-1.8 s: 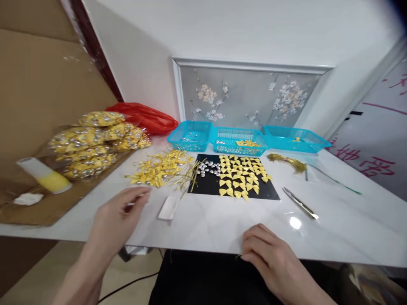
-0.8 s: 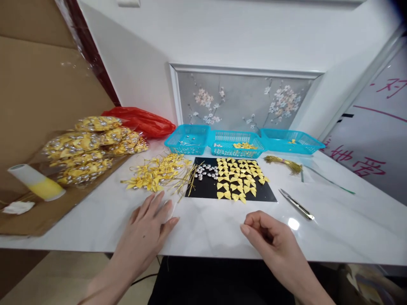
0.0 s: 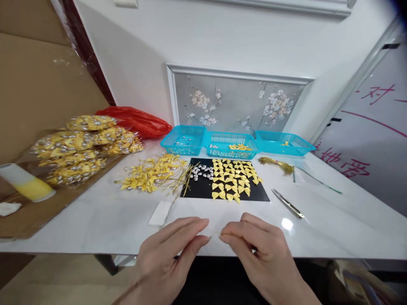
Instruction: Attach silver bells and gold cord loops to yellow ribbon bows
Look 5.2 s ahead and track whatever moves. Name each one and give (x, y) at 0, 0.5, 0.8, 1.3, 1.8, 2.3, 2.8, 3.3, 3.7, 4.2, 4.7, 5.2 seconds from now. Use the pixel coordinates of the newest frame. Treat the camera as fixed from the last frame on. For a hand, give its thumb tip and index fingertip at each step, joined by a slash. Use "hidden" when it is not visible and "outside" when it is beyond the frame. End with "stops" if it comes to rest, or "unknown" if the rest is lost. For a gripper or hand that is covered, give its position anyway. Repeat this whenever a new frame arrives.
yellow ribbon bow: (257, 180) (257, 180) (257, 180) (257, 180) (257, 180) (257, 180) (257, 180) (257, 180) (257, 180) (255, 181) (243, 218) (242, 225)
needle with yellow thread: (216, 236) (214, 230) (209, 238) (214, 242) (220, 245) hidden hidden hidden hidden hidden hidden hidden
left hand: (202, 233)/(210, 224) (203, 227)/(202, 245) (200, 233)/(196, 246) (227, 262)/(234, 277) (220, 243)/(209, 252) (218, 245)/(197, 245) (210, 221)/(195, 225) (236, 235)/(221, 234) (241, 230)/(238, 223) (215, 219)/(216, 221) (242, 212)/(238, 216) (237, 214)/(230, 217)
right hand: (227, 230)/(222, 242) (231, 229)/(225, 239) (228, 242)/(221, 255) (231, 245)/(223, 261) (231, 241)/(228, 257) (249, 238)/(244, 250) (303, 220)/(303, 226) (354, 214)/(347, 215) (288, 183)/(289, 187) (255, 170)/(256, 168) (249, 211)/(254, 224) (243, 230)/(248, 245)

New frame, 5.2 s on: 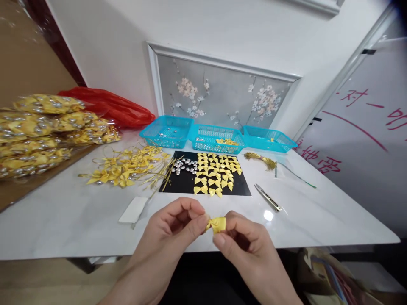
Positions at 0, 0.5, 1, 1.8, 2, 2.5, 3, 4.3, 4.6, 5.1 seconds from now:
yellow ribbon bow: (216, 225) (218, 231) (212, 223) (203, 211) (205, 210) (213, 220) (201, 235) (193, 215) (195, 213) (202, 211)
needle with yellow thread: hidden hidden (238, 216) (208, 218) (209, 218) (216, 222) hidden hidden hidden hidden
left hand: (210, 214)/(203, 217) (213, 226)/(211, 218) (207, 223)/(202, 217) (195, 222)/(197, 211) (197, 222)/(199, 211) (206, 222)/(202, 218) (207, 230)/(208, 231) (192, 213)/(201, 214) (191, 211)/(198, 214) (183, 175)/(182, 167)
right hand: (215, 232)/(220, 246) (223, 220)/(226, 241) (238, 222)/(229, 212) (222, 221)/(208, 221) (221, 221)/(208, 220) (227, 224)/(213, 225) (219, 231)/(208, 235) unknown

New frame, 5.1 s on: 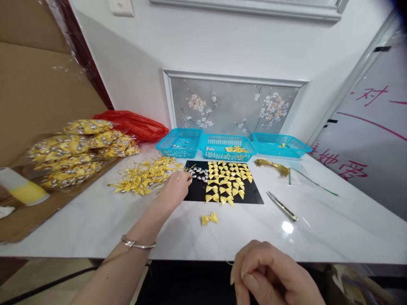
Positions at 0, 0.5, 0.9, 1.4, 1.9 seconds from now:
silver bell: hidden hidden (214, 212) (218, 225) (221, 230)
needle with yellow thread: hidden (227, 256) (235, 233) (228, 225) (225, 230)
left hand: (196, 182)/(195, 174) (203, 180)/(201, 173) (218, 217)/(216, 208) (224, 229)/(221, 218) (227, 235)/(228, 229)

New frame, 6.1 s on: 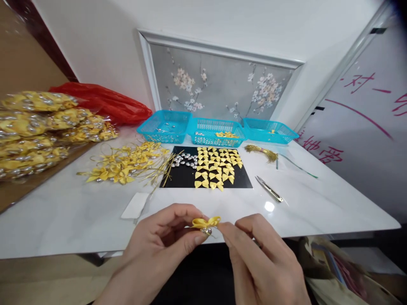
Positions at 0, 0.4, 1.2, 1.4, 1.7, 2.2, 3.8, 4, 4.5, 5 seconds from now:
yellow ribbon bow: (206, 223) (207, 224) (207, 225) (207, 226) (207, 228) (205, 236) (207, 245) (207, 245) (207, 241) (208, 238)
silver bell: (207, 230) (208, 232) (207, 233) (208, 234) (208, 234) (209, 240) (211, 248) (210, 248) (209, 247) (209, 245)
needle with yellow thread: (216, 227) (215, 228) (216, 229) (216, 230) (216, 231) (215, 236) hidden hidden hidden hidden
left hand: (201, 232)/(203, 218) (201, 229)/(207, 221) (201, 232)/(206, 226) (201, 233)/(206, 228) (201, 235)/(207, 231) (202, 237)/(209, 238) (200, 246)/(207, 262) (202, 247)/(207, 262) (204, 245)/(204, 244) (206, 243)/(209, 241)

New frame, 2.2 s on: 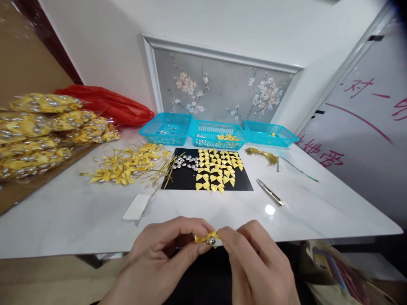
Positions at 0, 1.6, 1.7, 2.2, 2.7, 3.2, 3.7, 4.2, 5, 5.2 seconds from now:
yellow ribbon bow: (207, 237) (208, 247) (208, 247) (209, 243) (209, 241) (214, 251) (213, 247) (206, 241) (206, 233) (206, 233)
silver bell: (211, 241) (213, 250) (213, 250) (211, 248) (212, 247) (212, 253) (211, 259) (208, 252) (208, 244) (209, 245)
needle with yellow thread: (217, 238) hidden hidden hidden hidden (220, 262) (219, 195) (255, 185) hidden hidden
left hand: (204, 238)/(212, 240) (202, 248)/(209, 263) (205, 249)/(209, 263) (206, 247)/(207, 246) (208, 245)/(211, 242) (210, 249)/(216, 263) (216, 250)/(210, 253) (207, 242)/(202, 243) (207, 232)/(203, 224) (206, 232)/(204, 209)

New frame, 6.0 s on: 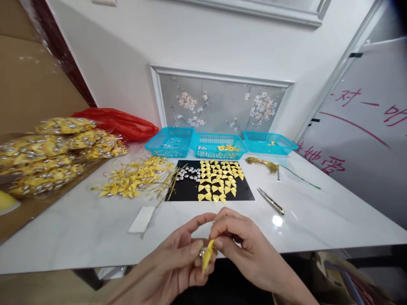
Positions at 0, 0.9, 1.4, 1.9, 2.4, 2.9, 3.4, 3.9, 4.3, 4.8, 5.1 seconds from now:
yellow ribbon bow: (208, 253) (211, 223) (203, 224) stops
silver bell: (202, 252) (209, 229) (208, 230) (208, 230) (208, 230) hidden hidden hidden hidden hidden hidden
gold cord: hidden hidden hidden (170, 190) (177, 208) (190, 222) (213, 212) (209, 212) (202, 220) (201, 228) (203, 233)
left hand: (205, 241)/(215, 218) (210, 221)/(216, 227) (173, 194)/(179, 194) (178, 187)/(178, 179) (174, 189)/(175, 201) (196, 207)/(195, 221) (197, 212)/(200, 212) (194, 220)/(206, 207) (189, 230)/(208, 206) (200, 229)/(203, 227) (211, 238)/(205, 249)
right hand: (214, 239)/(210, 252) (220, 219)/(215, 229) (245, 210)/(241, 197) (244, 209)/(242, 205) (238, 215)/(230, 214) (208, 247)/(193, 255) (211, 223)/(200, 222) (213, 220)/(200, 217) (205, 225)/(194, 231) (208, 230)/(201, 242) (208, 230)/(200, 240)

